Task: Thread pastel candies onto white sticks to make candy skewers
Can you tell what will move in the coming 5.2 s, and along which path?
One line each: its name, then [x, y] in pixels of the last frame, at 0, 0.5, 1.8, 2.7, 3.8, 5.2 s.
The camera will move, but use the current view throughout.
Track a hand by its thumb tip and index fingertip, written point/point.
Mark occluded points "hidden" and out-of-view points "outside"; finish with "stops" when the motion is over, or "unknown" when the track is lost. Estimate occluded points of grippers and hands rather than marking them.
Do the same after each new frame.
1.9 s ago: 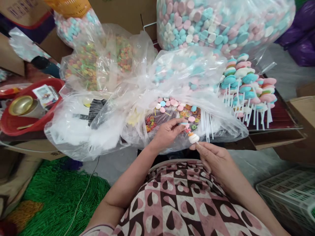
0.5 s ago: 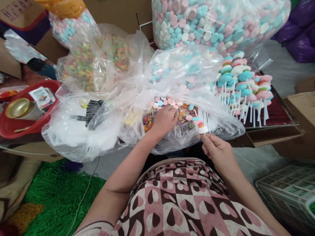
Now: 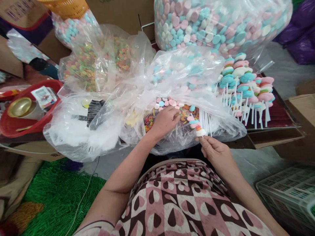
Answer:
candy skewer with white, blue and gummy layers: [198, 128] [192, 130] [191, 133] [203, 131] [190, 113] [191, 133]
pink round candy: hidden hidden hidden hidden [184, 126] [177, 117]
left hand: [178, 116]/[180, 116] [182, 114]/[182, 116] [194, 127]/[192, 128] [165, 110]/[164, 111] [184, 123]/[183, 126] [179, 116]/[178, 116]
right hand: [198, 138]/[195, 142] [195, 141]/[190, 145] [191, 142]/[188, 147] [202, 140]/[197, 142] [189, 124]/[188, 129] [198, 144]/[191, 146]

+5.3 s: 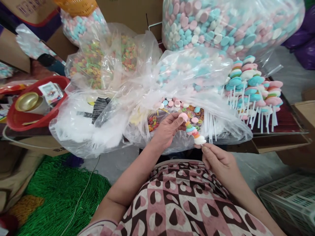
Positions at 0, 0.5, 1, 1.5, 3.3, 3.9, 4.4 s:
candy skewer with white, blue and gummy layers: [195, 134] [197, 136] [189, 131] [195, 130] hidden [275, 89] [275, 89]
left hand: [186, 117]/[184, 116] [189, 123]/[188, 120] [185, 119]/[185, 117] [186, 122]/[187, 118] [182, 124]/[185, 121] [184, 125]/[189, 122] [195, 117]/[195, 118]
right hand: [202, 148]/[195, 149] [203, 148]/[196, 150] [192, 140]/[184, 145] [199, 137]/[191, 144] unknown

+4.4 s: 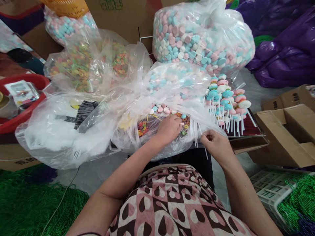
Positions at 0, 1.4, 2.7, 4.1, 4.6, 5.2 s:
white stick: [204, 146] [187, 117] [195, 132] [181, 141] [178, 130] [181, 132]
pink round candy: hidden [174, 127] [171, 130] [175, 131] [183, 137] [186, 140]
left hand: [183, 123]/[182, 124] [174, 127]/[172, 127] [175, 127]/[175, 128] [174, 131]/[176, 126] [160, 125]/[164, 121] [144, 122]/[145, 126]
right hand: [203, 136]/[203, 140] [177, 126]/[176, 128] [189, 133]/[183, 128] [180, 147]/[176, 148] [181, 143]/[178, 147] [184, 146]/[180, 147]

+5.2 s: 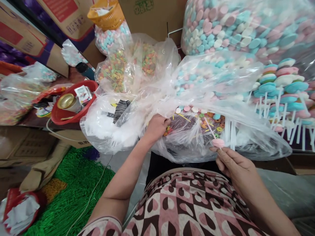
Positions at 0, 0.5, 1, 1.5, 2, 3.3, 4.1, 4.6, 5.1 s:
white stick: [213, 134] [195, 139] [201, 142] [217, 135] [218, 136] [207, 132] [241, 138] [234, 137] [231, 137]
pink round candy: [219, 143] [202, 147] [207, 151] [223, 148] [223, 148] [214, 146] [245, 151] [236, 149] [234, 149]
orange gummy ring: hidden [182, 122] [193, 131] [220, 142] [220, 142] [211, 141] [243, 144] [234, 144] [232, 144]
left hand: [169, 120]/[170, 124] [184, 117]/[181, 116] [197, 127]/[193, 121] [182, 124]/[187, 123] [163, 125]/[165, 126] [163, 127]/[165, 126] [206, 124]/[202, 125] [202, 122]/[200, 121] [189, 116]/[190, 118]
right hand: [216, 150]/[210, 151] [203, 154]/[195, 157] [205, 160]/[200, 161] [217, 153]/[212, 154] [218, 154]/[214, 155] [211, 153]/[206, 152] [240, 156]/[232, 156] [233, 155]/[224, 152] [230, 155]/[221, 154]

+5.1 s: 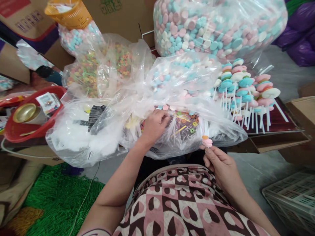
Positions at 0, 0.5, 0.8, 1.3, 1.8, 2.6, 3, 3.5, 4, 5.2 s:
white stick: [204, 131] [201, 133] [198, 133] [191, 133] [193, 128] [189, 134] [190, 131] [197, 125] [194, 129] [190, 131]
pink round candy: [207, 142] [205, 144] [203, 144] [197, 143] [199, 139] [195, 144] [196, 142] [201, 137] [198, 141] [196, 143]
orange gummy ring: [205, 138] [203, 139] [200, 139] [194, 138] [196, 134] [192, 140] [194, 137] [199, 133] [197, 137] [193, 138]
purple gummy ring: hidden hidden hidden hidden hidden [180, 123] [183, 121] [198, 129] [196, 134] [192, 135]
left hand: [167, 117]/[168, 118] [179, 119]/[177, 120] [178, 117]/[181, 118] [183, 122]/[187, 121] [190, 129]/[192, 128] [180, 123]/[183, 122] [183, 122]/[186, 120] [175, 118]/[180, 116] [158, 108]/[160, 109] [168, 112]/[171, 108]
right hand: [204, 148]/[199, 149] [202, 149]/[197, 150] [200, 150]/[195, 151] [196, 148]/[191, 150] [198, 145]/[192, 147] [196, 150]/[190, 151] [195, 149]/[190, 150] [197, 143]/[192, 144] [197, 147]/[190, 148] [193, 148]/[188, 150]

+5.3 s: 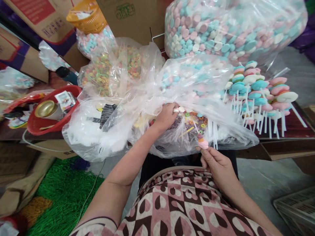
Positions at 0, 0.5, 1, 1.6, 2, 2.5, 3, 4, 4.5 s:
white stick: [198, 132] [192, 133] [194, 135] [195, 136] [196, 137] [225, 139] [224, 138] [201, 137] [200, 138]
pink round candy: [203, 144] [198, 144] [200, 145] [201, 144] [199, 142] [228, 146] [227, 146] [208, 147] [206, 147]
orange gummy ring: [201, 140] [196, 140] [197, 141] [197, 140] [210, 141] [226, 142] [225, 142] [205, 143] [203, 143]
purple gummy ring: [200, 136] [194, 137] [195, 138] [195, 137] [208, 137] [225, 139] [224, 138] [203, 139] [201, 140]
pink and white round candy: [176, 110] [184, 120] [185, 122] [189, 124] [194, 133] [223, 132] [222, 132] [199, 135] [197, 135]
left hand: [176, 112]/[179, 108] [187, 120]/[185, 117] [190, 124]/[188, 117] [191, 127]/[192, 119] [194, 135]/[200, 129] [192, 123]/[194, 123] [201, 130]/[200, 133] [195, 121]/[191, 120] [193, 121]/[189, 122]
right hand: [201, 150]/[195, 151] [198, 150]/[191, 152] [200, 150]/[194, 153] [200, 149]/[194, 152] [196, 144]/[195, 154] [223, 149]/[218, 151] [223, 149]/[217, 151] [206, 151]/[201, 155] [205, 152]/[200, 154]

